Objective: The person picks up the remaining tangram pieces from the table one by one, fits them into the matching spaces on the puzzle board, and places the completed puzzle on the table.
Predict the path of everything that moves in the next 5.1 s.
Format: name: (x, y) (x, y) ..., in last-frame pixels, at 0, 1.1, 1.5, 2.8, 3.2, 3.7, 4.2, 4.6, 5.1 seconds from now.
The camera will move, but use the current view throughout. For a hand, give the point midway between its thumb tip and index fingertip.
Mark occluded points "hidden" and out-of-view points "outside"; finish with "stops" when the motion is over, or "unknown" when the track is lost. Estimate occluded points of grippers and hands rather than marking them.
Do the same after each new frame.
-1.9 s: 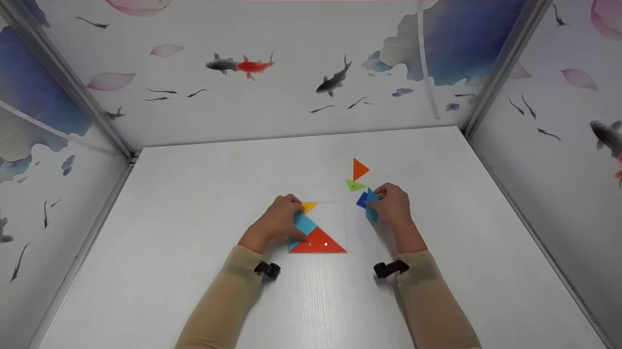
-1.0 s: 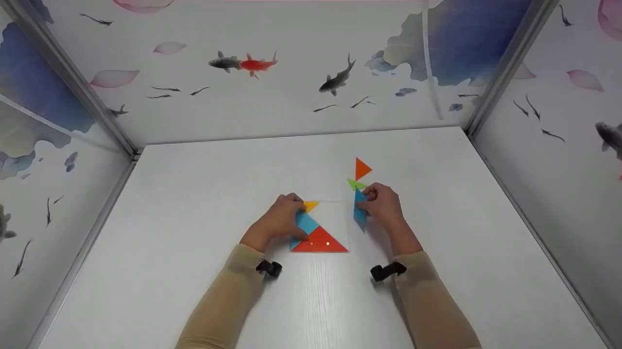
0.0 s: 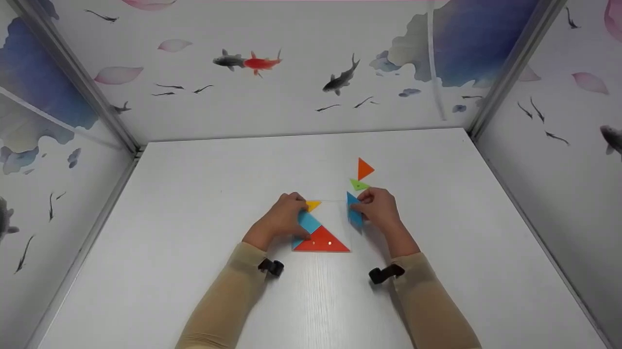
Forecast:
blue parallelogram tangram piece: (355, 211) (346, 216) (343, 221) (343, 229) stops
right hand: (359, 204) (352, 210) (349, 215) (349, 226) stops

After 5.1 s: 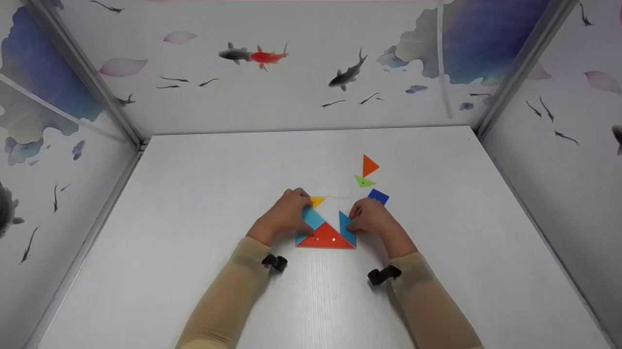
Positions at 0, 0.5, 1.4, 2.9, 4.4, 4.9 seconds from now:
right hand: (353, 223) (352, 224) (354, 225) (369, 200) (383, 194) (383, 195)

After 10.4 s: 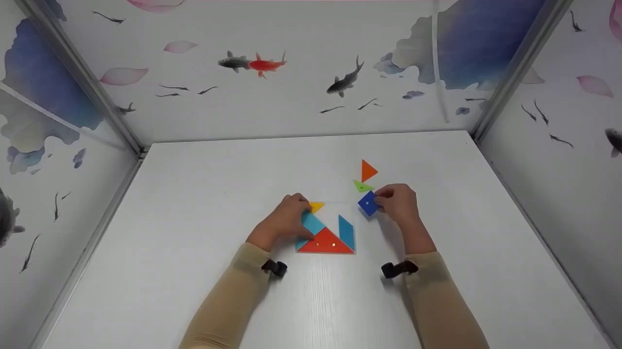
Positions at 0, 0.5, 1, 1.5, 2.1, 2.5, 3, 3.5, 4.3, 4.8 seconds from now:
dark blue square tangram piece: (368, 205) (363, 204) (360, 202) (351, 203) (338, 204) (335, 206) (331, 207) (328, 210) stops
right hand: (380, 198) (375, 199) (372, 197) (364, 197) (352, 199) (349, 200) (345, 201) (340, 203) stops

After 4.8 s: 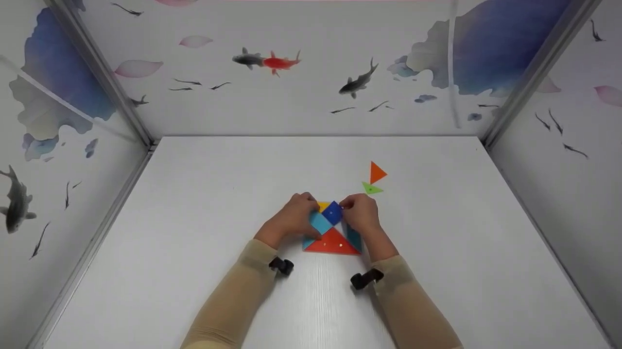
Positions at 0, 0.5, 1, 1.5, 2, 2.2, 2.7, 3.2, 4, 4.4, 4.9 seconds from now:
right hand: (345, 208) (344, 211) (343, 212) (343, 212) (342, 213) (343, 213) (344, 210) (360, 200) (383, 189) (380, 186) (377, 188)

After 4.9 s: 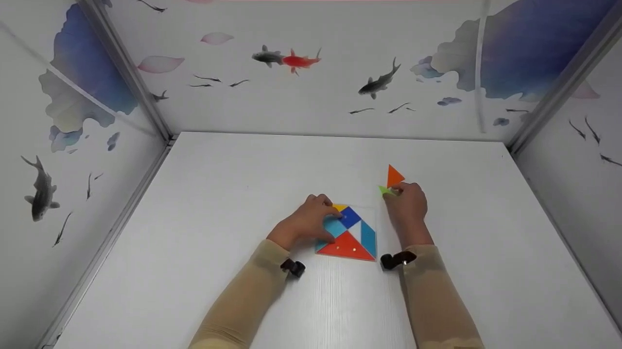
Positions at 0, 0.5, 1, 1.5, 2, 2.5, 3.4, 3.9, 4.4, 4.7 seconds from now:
small green triangle tangram piece: (386, 191) (387, 192) (388, 194) (390, 204) (378, 205) (366, 212) (356, 228) stops
right hand: (394, 193) (391, 196) (393, 201) (397, 204) (386, 205) (374, 209) (365, 225) stops

